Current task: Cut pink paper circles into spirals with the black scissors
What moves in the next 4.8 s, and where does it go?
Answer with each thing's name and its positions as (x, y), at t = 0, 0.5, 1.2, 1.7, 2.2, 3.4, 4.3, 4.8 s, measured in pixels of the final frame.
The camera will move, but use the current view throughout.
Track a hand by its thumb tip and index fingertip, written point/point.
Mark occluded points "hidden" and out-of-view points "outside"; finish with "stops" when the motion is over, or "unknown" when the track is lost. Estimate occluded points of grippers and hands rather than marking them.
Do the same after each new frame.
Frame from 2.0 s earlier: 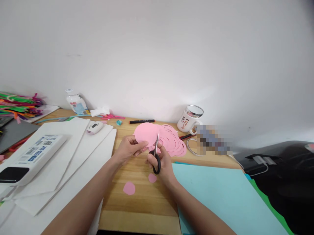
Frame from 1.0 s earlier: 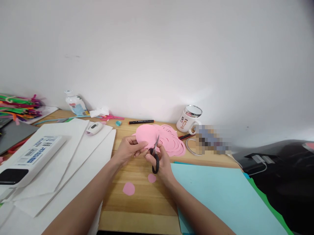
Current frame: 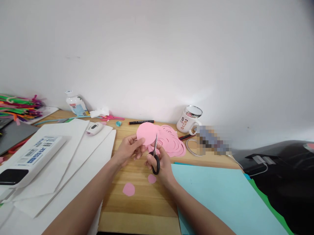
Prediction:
left hand: (147, 140)/(143, 146) (149, 144)/(142, 150) (148, 142)/(140, 149) (148, 142)/(143, 149) (149, 146)/(141, 152) (149, 146)/(140, 151) (148, 142)/(140, 148) (148, 144)/(137, 151)

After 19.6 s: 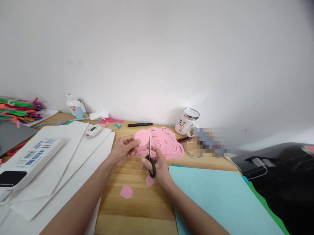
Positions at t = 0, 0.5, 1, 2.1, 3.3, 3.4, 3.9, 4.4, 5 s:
left hand: (143, 141)/(137, 147) (147, 148)/(140, 154) (146, 147)/(140, 151) (146, 147)/(140, 152) (145, 144)/(141, 148) (145, 146)/(141, 150) (146, 148)/(141, 151) (145, 146)/(140, 149) (145, 144)/(141, 149)

